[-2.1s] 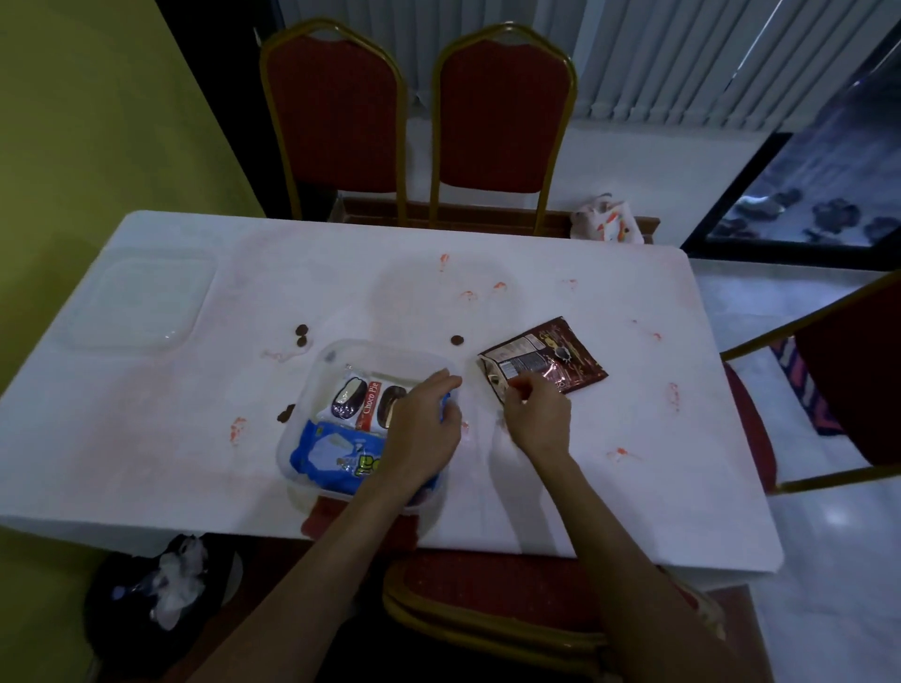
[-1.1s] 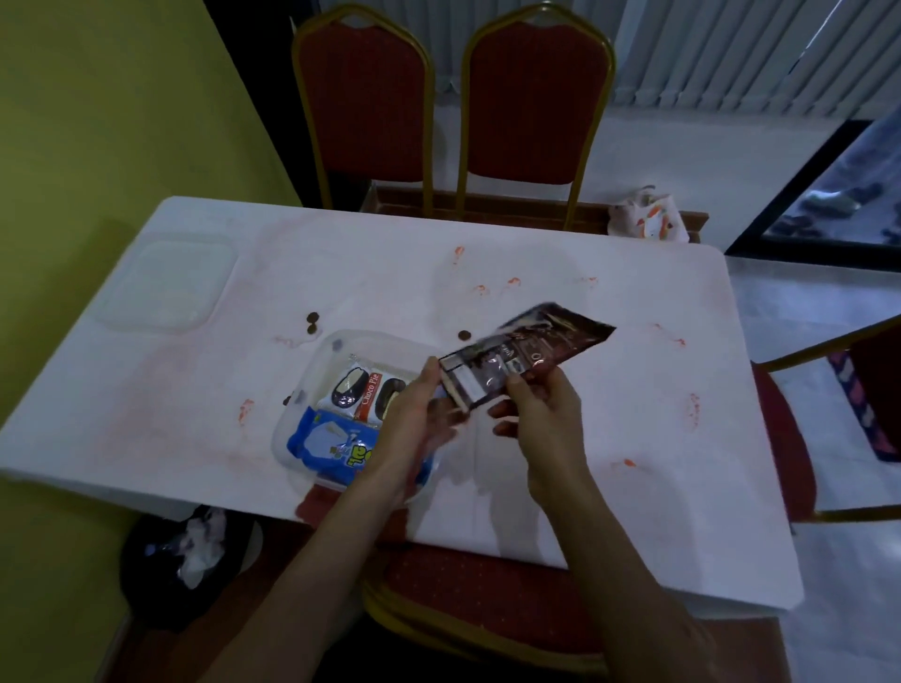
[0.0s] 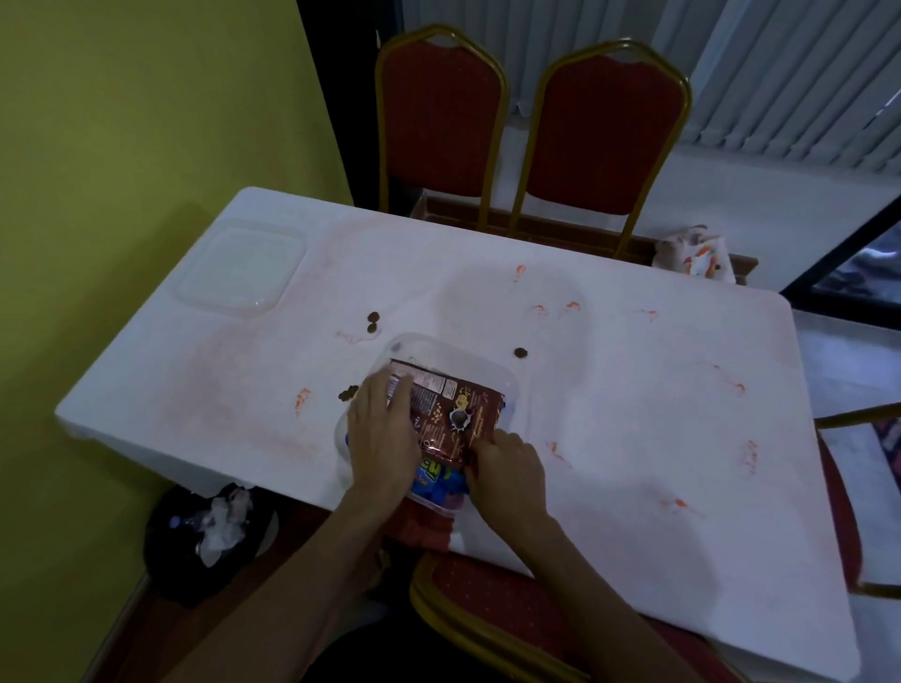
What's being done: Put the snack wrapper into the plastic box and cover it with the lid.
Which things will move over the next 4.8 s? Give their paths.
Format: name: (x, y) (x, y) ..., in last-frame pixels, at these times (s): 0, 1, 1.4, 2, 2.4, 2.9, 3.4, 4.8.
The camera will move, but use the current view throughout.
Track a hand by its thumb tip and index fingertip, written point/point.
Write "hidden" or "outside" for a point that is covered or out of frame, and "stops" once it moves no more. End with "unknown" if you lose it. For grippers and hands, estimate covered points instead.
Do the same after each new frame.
clear plastic lid: (241, 266) (241, 266) (241, 266) (241, 266) (235, 266) (250, 186) (405, 303) (432, 416)
left hand: (408, 426)/(403, 382) (420, 416)/(430, 377) (373, 357)/(385, 326) (257, 304)/(270, 290) (272, 296)/(271, 291) (208, 212)/(218, 203) (313, 302)/(334, 290) (381, 388)/(381, 388)
right hand: (473, 475)/(476, 468) (460, 412)/(462, 399) (415, 340)/(421, 326) (309, 308)/(314, 303) (306, 303)/(313, 304) (289, 287)/(290, 288) (453, 311)/(456, 327) (493, 409)/(492, 421)

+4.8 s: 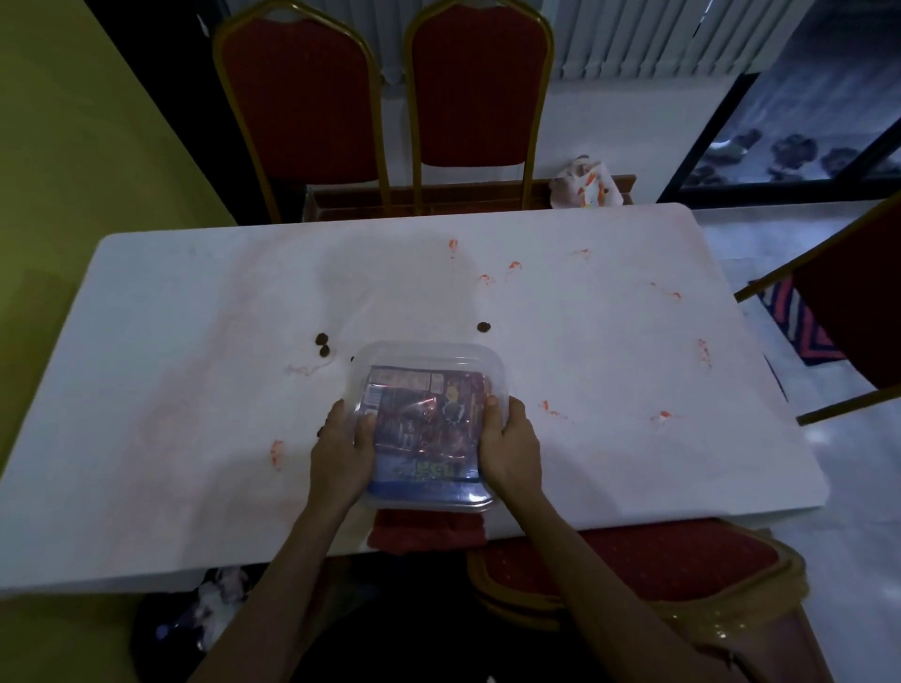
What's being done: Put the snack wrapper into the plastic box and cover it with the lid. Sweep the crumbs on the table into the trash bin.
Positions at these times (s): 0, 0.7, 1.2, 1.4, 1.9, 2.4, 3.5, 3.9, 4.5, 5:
brown snack wrapper: (425, 411) (327, 383) (130, 340) (107, 314) (107, 279) stops
clear plastic box: (427, 430) (329, 402) (131, 365) (110, 330) (108, 290) stops
clear plastic lid: (427, 420) (329, 393) (132, 355) (108, 318) (103, 278) stops
red rag: (427, 530) (427, 530) (427, 530) (427, 530) (427, 530) (427, 530) (442, 475) (515, 334) (430, 336) (370, 321)
dark brown crumbs: (322, 346) (322, 346) (322, 346) (322, 346) (322, 346) (322, 346) (322, 346) (322, 346) (346, 373) (329, 393)
left hand: (369, 412)/(367, 411) (251, 390)/(262, 410) (35, 354)/(46, 356) (14, 317)/(30, 323) (22, 274)/(38, 286) (131, 384)/(97, 368) (379, 468)/(386, 439) (383, 475)/(388, 436) (296, 474)/(289, 437) (229, 492)/(200, 469)
right hand: (492, 393)/(489, 404) (384, 361)/(375, 360) (161, 309)/(169, 325) (126, 284)/(156, 295) (90, 276)/(132, 258) (147, 350)/(169, 326) (432, 451)/(441, 433) (512, 321)/(519, 305) (425, 333)/(420, 306) (359, 314)/(353, 305)

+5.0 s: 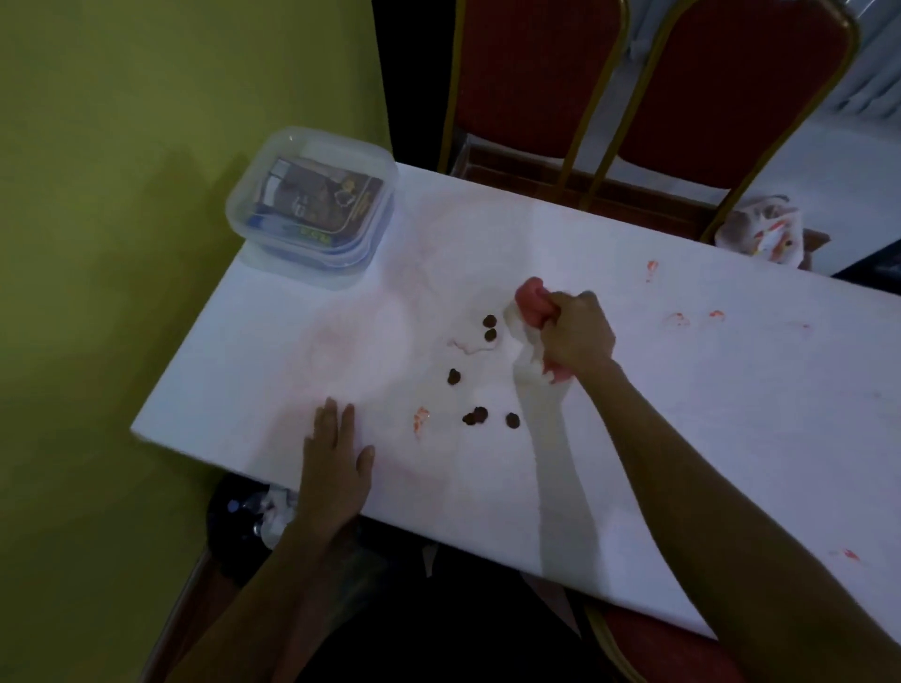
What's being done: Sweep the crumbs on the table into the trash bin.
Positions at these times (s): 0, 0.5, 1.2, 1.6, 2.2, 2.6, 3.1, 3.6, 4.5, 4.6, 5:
red rag: (542, 321) (474, 412) (489, 448) (479, 452) (535, 462) (542, 480) stops
black-lined trash bin: (256, 524) (256, 524) (256, 524) (256, 524) (256, 524) (256, 524) (256, 524) (256, 524) outside outside outside
dark brown crumbs: (481, 380) (468, 444) (448, 463) (443, 461) (438, 468) stops
left hand: (369, 444)/(345, 408) (367, 446)/(346, 411) (371, 455)/(348, 413) (387, 494)/(362, 450) (367, 523)/(357, 485) (266, 628)/(255, 589) outside/(176, 670) (262, 580)/(252, 581) outside outside outside
right hand: (551, 317)/(543, 302) (492, 409)/(468, 404) (506, 450)/(499, 415) (479, 470)/(486, 437) (473, 524)/(487, 466) (287, 662)/(283, 599) (219, 647)/(219, 610) (293, 526)/(291, 495) outside/(271, 650) outside outside

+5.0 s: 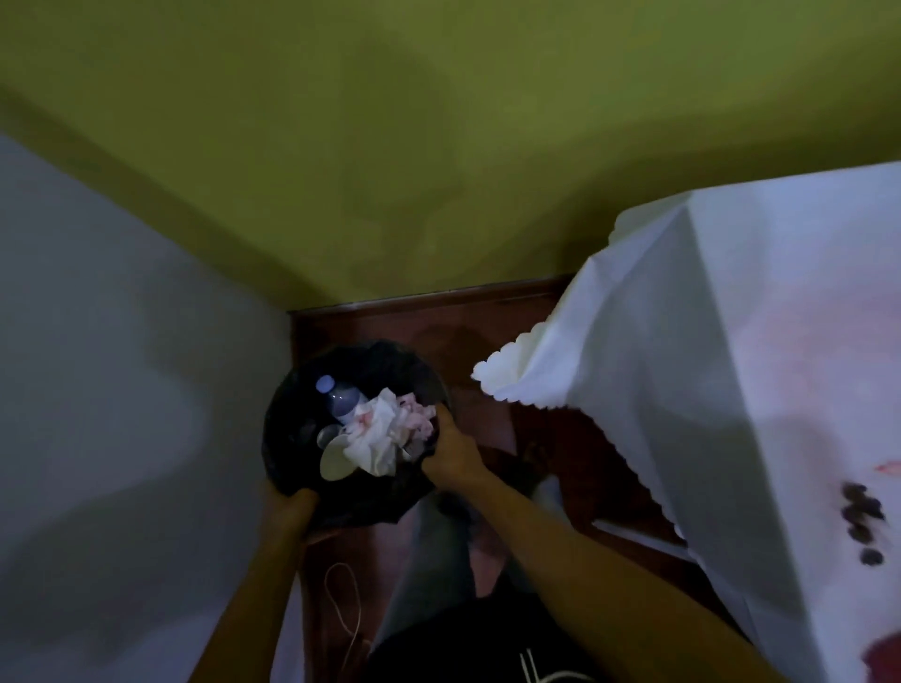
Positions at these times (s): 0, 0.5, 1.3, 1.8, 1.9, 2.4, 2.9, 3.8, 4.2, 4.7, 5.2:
red rag: (884, 659) (884, 659) outside outside outside (868, 533) (878, 563) outside stops
black-lined trash bin: (358, 432) (480, 398) (698, 527) (719, 549) (724, 552) (721, 541) (661, 520) (507, 425) (492, 411) (493, 383) (496, 376)
dark brown crumbs: (862, 518) (862, 518) (862, 518) (862, 518) (862, 518) (637, 528) hidden hidden hidden hidden hidden
left hand: (319, 498)/(306, 459) (420, 451)/(415, 399) (627, 567)/(623, 510) (658, 596)/(646, 531) (664, 600)/(649, 535) (657, 587)/(646, 528) (591, 585)/(583, 527) (436, 495)/(435, 443) (433, 461)/(428, 420) (458, 419)/(455, 409) (462, 412)/(450, 398)
right hand: (418, 458)/(436, 406) (531, 464)/(569, 401) outside outside outside outside outside (577, 477)/(607, 411) (557, 446)/(570, 399) (538, 409)/(549, 377) (538, 407)/(546, 378)

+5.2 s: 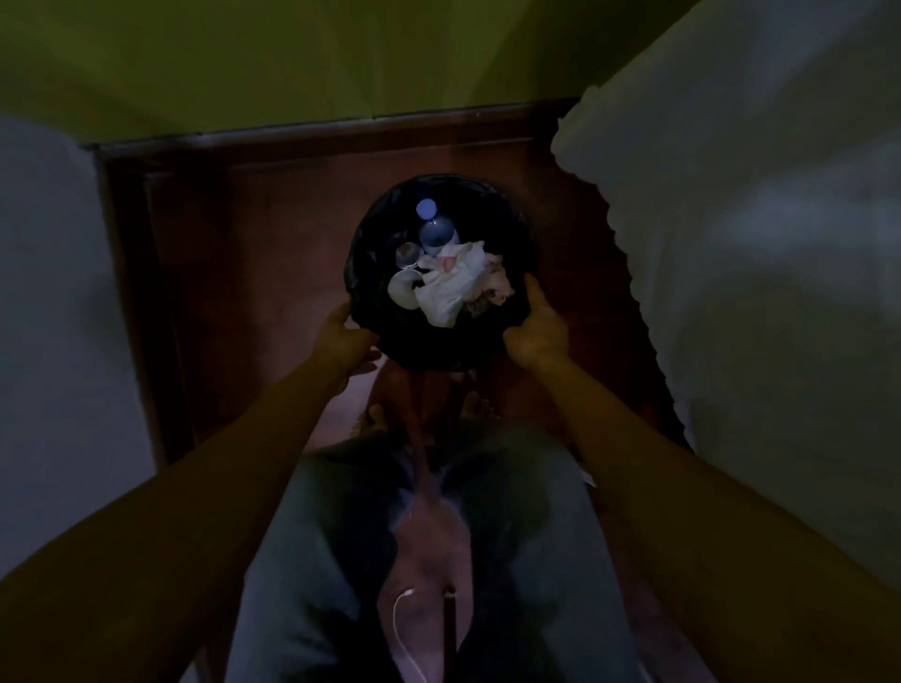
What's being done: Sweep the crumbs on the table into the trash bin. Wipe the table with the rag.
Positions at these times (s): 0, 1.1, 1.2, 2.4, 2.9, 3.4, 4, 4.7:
black-lined trash bin: (442, 272) (455, 248) stops

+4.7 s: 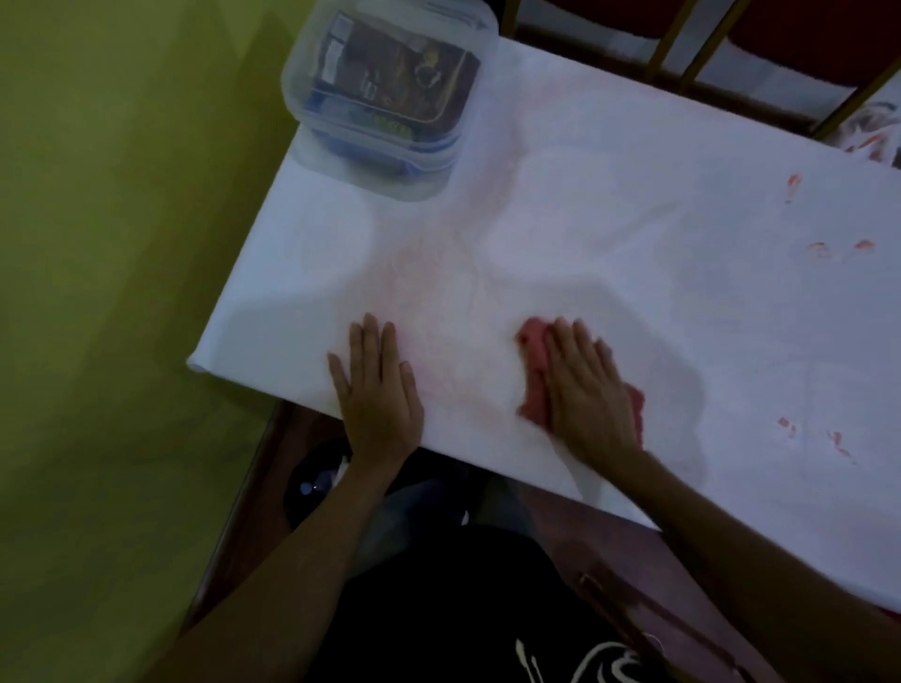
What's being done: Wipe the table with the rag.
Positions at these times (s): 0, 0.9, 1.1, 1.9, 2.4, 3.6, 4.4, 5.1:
red rag: (570, 387) (469, 411) (560, 416) (590, 364) (640, 441) (646, 448) (767, 425) outside
left hand: (400, 364)/(381, 327) (398, 369)/(380, 332) (398, 367)/(380, 330) (399, 367)/(382, 331) (532, 396)/(543, 356) (608, 398)/(610, 359) (725, 314)/(707, 275) (713, 249)/(692, 215)
right hand: (522, 400)/(555, 338) (420, 424)/(441, 361) (524, 428)/(523, 375) (541, 349)/(598, 313) (588, 419)/(659, 390) (587, 447)/(637, 400) (723, 413)/(788, 383) outside

